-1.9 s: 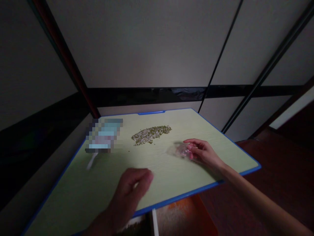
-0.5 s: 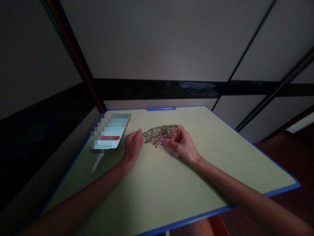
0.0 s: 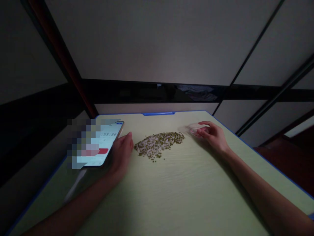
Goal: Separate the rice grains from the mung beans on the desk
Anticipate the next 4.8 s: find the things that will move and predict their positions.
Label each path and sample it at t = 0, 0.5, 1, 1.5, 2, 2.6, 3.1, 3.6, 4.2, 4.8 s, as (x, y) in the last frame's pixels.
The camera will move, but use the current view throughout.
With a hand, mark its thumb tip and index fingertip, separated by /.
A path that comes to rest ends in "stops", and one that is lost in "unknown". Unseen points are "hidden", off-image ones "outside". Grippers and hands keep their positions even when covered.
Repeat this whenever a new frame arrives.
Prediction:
clear plastic triangle ruler: (193, 130) (191, 132) (192, 136) (197, 139) (197, 141) (198, 136) (198, 138) (197, 140) (195, 135) (193, 137)
right hand: (195, 130)/(198, 125) (194, 132)/(195, 128) (195, 135)/(193, 130) (198, 140)/(199, 136) (198, 144)/(196, 140) (201, 137)/(201, 133) (202, 137)/(200, 133) (202, 141)/(199, 137) (198, 136)/(195, 132) (196, 138)/(192, 134)

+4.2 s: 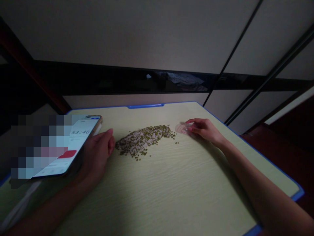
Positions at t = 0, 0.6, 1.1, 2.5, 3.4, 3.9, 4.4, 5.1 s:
clear plastic triangle ruler: (184, 128) (182, 130) (181, 130) (181, 132) (179, 130) (180, 132) stops
right hand: (187, 129)/(184, 125) (185, 131)/(181, 127) (183, 130)/(179, 126) (184, 133)/(179, 128) (183, 131)/(179, 127) (183, 133)/(178, 128) (182, 133)/(177, 129) (180, 133)/(175, 129)

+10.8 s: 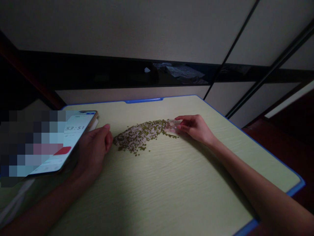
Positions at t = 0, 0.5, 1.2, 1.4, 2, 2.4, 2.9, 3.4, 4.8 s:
right hand: (177, 127)/(172, 122) (176, 127)/(172, 123) (175, 127)/(171, 122) (175, 127)/(170, 122) (174, 128)/(170, 122) (174, 129)/(169, 124) (173, 130)/(167, 125) (172, 130)/(167, 125) (169, 130)/(164, 124)

